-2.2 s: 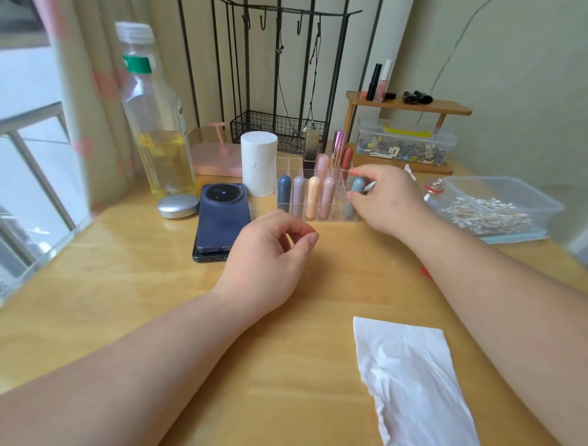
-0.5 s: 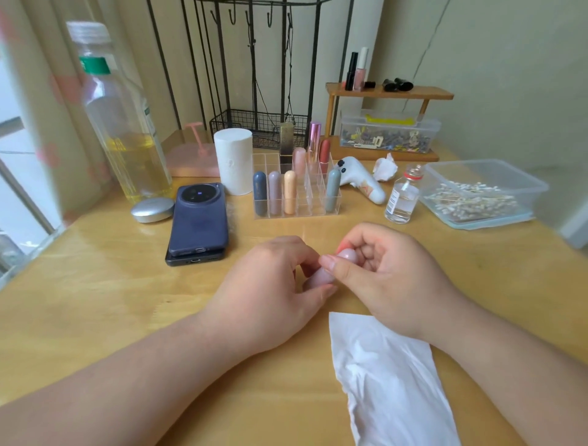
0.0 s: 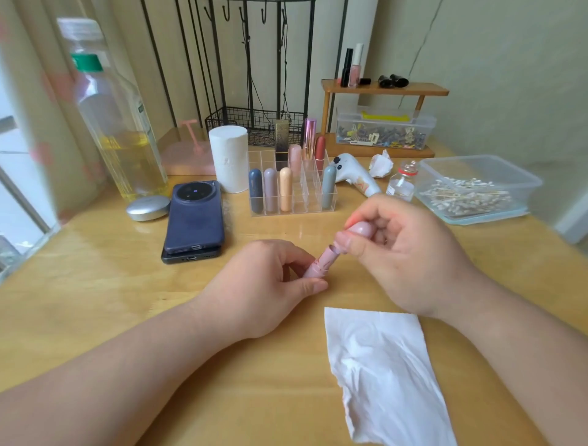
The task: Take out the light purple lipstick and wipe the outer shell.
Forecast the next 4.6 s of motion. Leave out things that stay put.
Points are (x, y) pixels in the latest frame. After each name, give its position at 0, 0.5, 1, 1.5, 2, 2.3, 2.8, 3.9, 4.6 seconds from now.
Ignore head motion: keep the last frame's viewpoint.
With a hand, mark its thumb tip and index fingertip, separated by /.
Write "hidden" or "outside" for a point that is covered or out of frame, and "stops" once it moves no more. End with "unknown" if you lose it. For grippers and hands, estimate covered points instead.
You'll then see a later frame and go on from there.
light purple lipstick cap: (358, 233) (340, 265) (343, 270) (343, 267) (333, 268) (328, 278) (338, 294) (315, 260) (334, 274)
light purple lipstick tube body: (319, 266) (299, 250) (310, 250) (314, 244) stops
white tissue: (386, 377) (386, 377) (386, 377) (386, 377) (386, 377) (386, 377) (372, 399) (380, 301) (412, 261)
left hand: (327, 280)/(320, 272) (314, 262)/(300, 261) (321, 265)/(306, 262) (338, 260)/(309, 246) (349, 291)/(347, 277) (351, 296)/(335, 282) (357, 315)/(347, 299) (339, 279)/(319, 267) (351, 293)/(343, 282)
right hand: (335, 236)/(347, 235) (338, 277)/(360, 270) (342, 284)/(361, 270) (332, 280)/(365, 274) (333, 315)/(366, 284) outside/(384, 389) (342, 440)/(338, 367) (418, 205)/(331, 248) (396, 236)/(402, 234)

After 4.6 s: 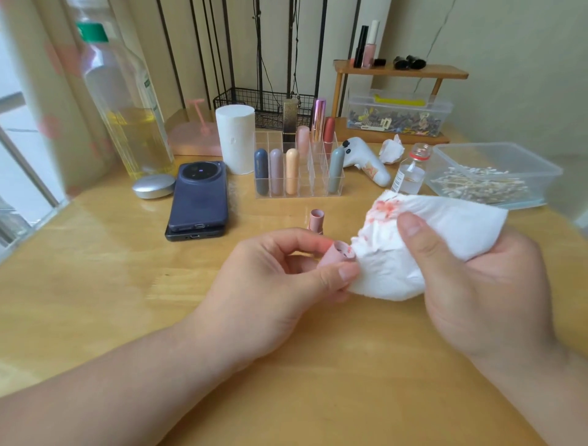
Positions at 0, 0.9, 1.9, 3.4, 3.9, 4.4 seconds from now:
light purple lipstick cap: (336, 255) (337, 279) (320, 275) (335, 262) (336, 268) (338, 266)
white tissue: (418, 241) (385, 296) (384, 299) hidden (385, 289) (390, 309)
left hand: (352, 273)/(346, 262) (346, 251)/(355, 299) (334, 229)/(294, 304) (347, 273)/(323, 262) (342, 232)/(308, 293) (348, 237)/(320, 286)
right hand: (402, 216)/(408, 213) (343, 291)/(307, 265) (339, 283)/(307, 261) unknown

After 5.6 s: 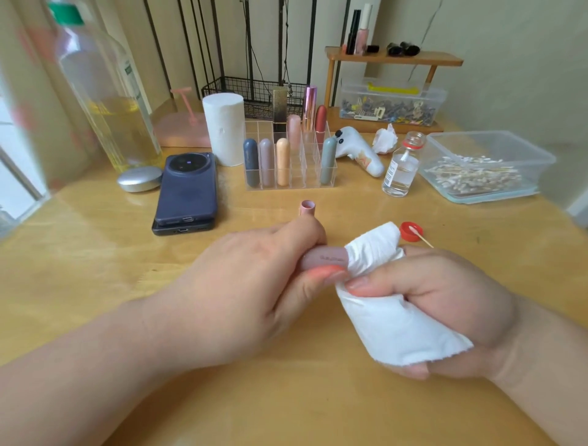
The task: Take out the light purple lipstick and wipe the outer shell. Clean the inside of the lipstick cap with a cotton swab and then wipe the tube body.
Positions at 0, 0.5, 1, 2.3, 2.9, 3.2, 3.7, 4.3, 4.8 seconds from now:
light purple lipstick cap: (325, 258) (328, 263) (293, 219) (340, 275) (339, 275) (341, 284) (343, 289) (326, 258) (332, 250)
white tissue: (395, 308) (373, 304) (415, 269) (346, 348) (347, 342) (346, 345) (348, 344) (321, 336) (325, 323)
wooden cotton swab: (422, 237) (422, 237) (422, 237) (422, 237) (455, 192) (447, 216) (442, 222) (442, 211) (412, 231)
left hand: (337, 270)/(315, 261) (340, 236)/(316, 288) (315, 222)/(309, 249) (361, 289)/(354, 284) (333, 284)/(350, 277) (340, 298)/(350, 286) (345, 306)/(353, 287) (325, 257)/(340, 268) (324, 252)/(347, 256)
right hand: (348, 295)/(306, 270) (341, 282)/(302, 281) (387, 251)/(357, 220) (438, 242)/(469, 239) (461, 199)/(462, 205) (449, 212)/(451, 219) (440, 213)/(459, 231) (442, 205)/(456, 222) (407, 238)/(415, 248)

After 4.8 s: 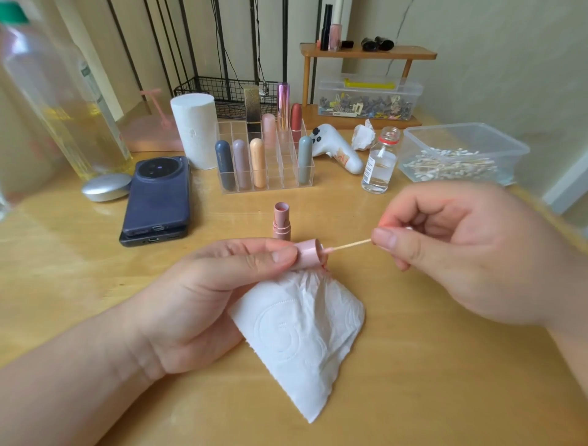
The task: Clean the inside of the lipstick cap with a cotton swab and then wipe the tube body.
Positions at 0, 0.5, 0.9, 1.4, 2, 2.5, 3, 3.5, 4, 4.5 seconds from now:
light purple lipstick cap: (305, 255) (304, 261) (305, 271) (304, 274) (306, 278) (304, 277) (304, 274) (305, 276) (303, 269) (304, 275)
white tissue: (300, 333) (307, 345) (326, 336) (324, 339) (325, 346) (324, 339) (324, 342) (324, 346) (319, 336) (319, 340)
wooden cotton swab: (353, 245) (348, 258) (343, 266) (344, 286) (340, 289) (346, 280) (343, 271) (340, 273) (429, 220) (413, 244)
left hand: (295, 257)/(323, 259) (301, 260)/(321, 272) (311, 283)/(323, 271) (302, 283)/(326, 272) (304, 288)/(327, 276) (304, 291)/(323, 275) (302, 286)/(325, 273) (302, 288)/(324, 277) (298, 280)/(319, 270) (305, 290)/(320, 268)
right hand: (380, 239)/(388, 249) (367, 265)/(359, 274) (366, 269)/(368, 283) (361, 288)/(371, 298) (349, 290)/(366, 303) (362, 280)/(377, 299) (359, 271)/(367, 285) (355, 272)/(367, 292) (421, 225)/(431, 231) (405, 251)/(425, 255)

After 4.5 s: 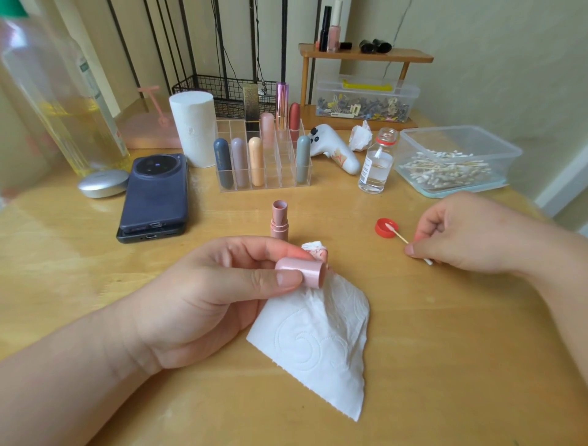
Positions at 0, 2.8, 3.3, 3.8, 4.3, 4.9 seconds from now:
light purple lipstick cap: (302, 271) (306, 258) (301, 261) (296, 264) (291, 268) (293, 245)
white tissue: (316, 336) (359, 286) (356, 286) (354, 286) (351, 286) (371, 269)
wooden cotton swab: (408, 244) (388, 230) stops
left hand: (302, 286)/(318, 265) (295, 246)/(319, 267) unknown
right hand: (400, 250)/(419, 254) (319, 287)/(293, 282) unknown

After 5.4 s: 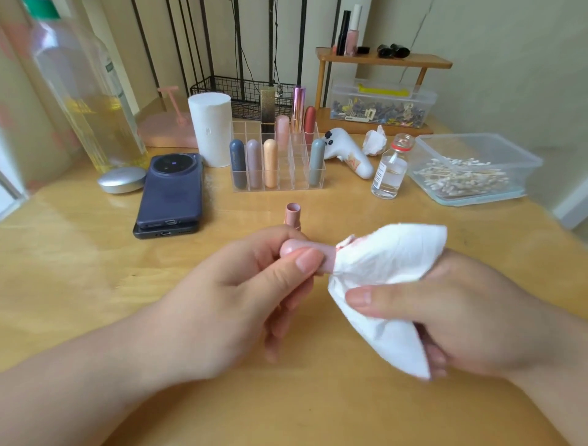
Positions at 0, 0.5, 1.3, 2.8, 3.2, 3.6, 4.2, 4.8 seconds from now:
light purple lipstick cap: (311, 254) (310, 261) (295, 247) (248, 236) hidden hidden hidden hidden
light purple lipstick tube body: (292, 217) (292, 217) (292, 217) (292, 217) (292, 217) (290, 223) (294, 207) (319, 220)
white tissue: (386, 280) (371, 279) (391, 256) (382, 254) (380, 254) (384, 254) (410, 221) (386, 232)
left hand: (314, 258)/(327, 281) (311, 234)/(318, 296) (310, 258)/(291, 248) (263, 244)/(254, 243) (306, 245)/(281, 158) (306, 241)/(295, 158) (331, 238)/(292, 141) (322, 251)/(335, 258)
right hand: (344, 300)/(312, 286) (346, 269)/(351, 316) (377, 271)/(356, 263) (374, 230)/(348, 221) (376, 230)/(347, 225) (374, 236)/(348, 230) (397, 206)/(390, 204) (422, 180)/(331, 217)

